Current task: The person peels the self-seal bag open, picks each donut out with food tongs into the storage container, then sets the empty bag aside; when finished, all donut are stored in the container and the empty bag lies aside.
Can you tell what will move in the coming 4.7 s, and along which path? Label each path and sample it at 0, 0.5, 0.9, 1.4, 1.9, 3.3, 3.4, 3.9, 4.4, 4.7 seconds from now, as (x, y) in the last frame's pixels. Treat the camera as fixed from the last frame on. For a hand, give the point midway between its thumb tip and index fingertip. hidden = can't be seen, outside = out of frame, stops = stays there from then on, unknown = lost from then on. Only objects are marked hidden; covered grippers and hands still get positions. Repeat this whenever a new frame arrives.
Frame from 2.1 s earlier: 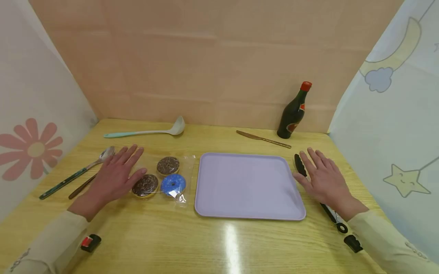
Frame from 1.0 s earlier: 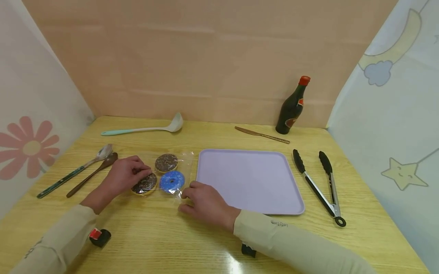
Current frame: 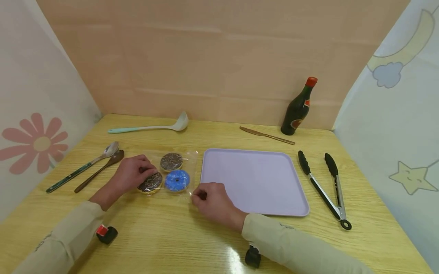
right hand: (193, 201) (201, 202) (193, 194) (193, 186) (206, 186) (202, 171) (203, 171) (205, 171) (195, 164) (199, 163)

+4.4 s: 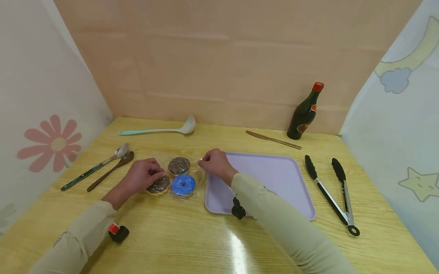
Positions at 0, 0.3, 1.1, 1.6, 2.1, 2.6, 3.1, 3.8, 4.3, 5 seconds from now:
black-tipped metal food tongs: (335, 196) (335, 196) (335, 196) (335, 196) (335, 196) (335, 196) (335, 196) (335, 196) (334, 195) (318, 181)
right hand: (202, 166) (206, 165) (209, 172) (209, 180) (210, 188) (212, 195) (225, 196) (329, 198) (348, 203) (330, 190)

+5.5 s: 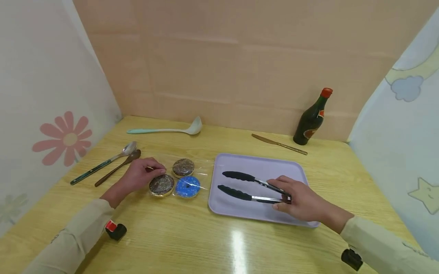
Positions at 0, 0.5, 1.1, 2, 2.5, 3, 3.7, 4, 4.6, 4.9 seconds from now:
blue frosted donut: (188, 186) (188, 186) (188, 186) (188, 188) (200, 181) (221, 175) (238, 171) stops
black-tipped metal food tongs: (255, 190) (234, 186) (228, 186) (228, 189) (241, 186) (261, 186) (274, 184) (275, 183) (241, 189) (227, 184)
right hand: (274, 196) (252, 189) (245, 187) (245, 194) (257, 193) (280, 194) (293, 193) (293, 192) (258, 198) (242, 192)

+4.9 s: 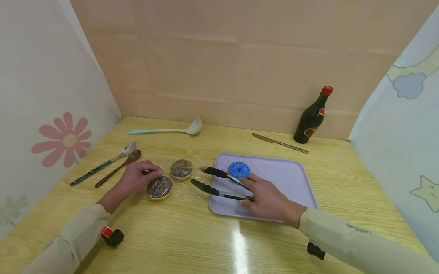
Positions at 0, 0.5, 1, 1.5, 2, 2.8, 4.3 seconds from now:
chocolate sprinkle donut: (181, 169) (181, 169) (181, 169) (182, 168) (191, 173) (224, 179) (267, 174)
black-tipped metal food tongs: (226, 186) (215, 185) (211, 185) (212, 185) (223, 190) (259, 202) (298, 200)
right hand: (242, 193) (229, 190) (225, 189) (227, 189) (241, 200) (279, 217) (318, 215)

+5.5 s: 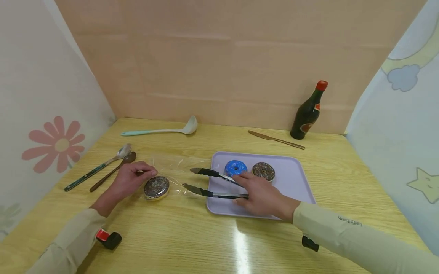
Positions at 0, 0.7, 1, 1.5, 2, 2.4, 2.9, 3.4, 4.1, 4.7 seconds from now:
chocolate sprinkle donut: (156, 187) (156, 187) (156, 187) (154, 190) (170, 183) (193, 179) (227, 174) (272, 168) (289, 173) (292, 173)
black-tipped metal food tongs: (217, 185) (200, 186) (198, 186) (194, 189) (208, 186) (231, 190) (266, 194) (311, 198) (326, 201) (338, 196)
right hand: (236, 191) (218, 189) (215, 187) (212, 190) (227, 190) (251, 196) (287, 206) (333, 214) (349, 218) (356, 214)

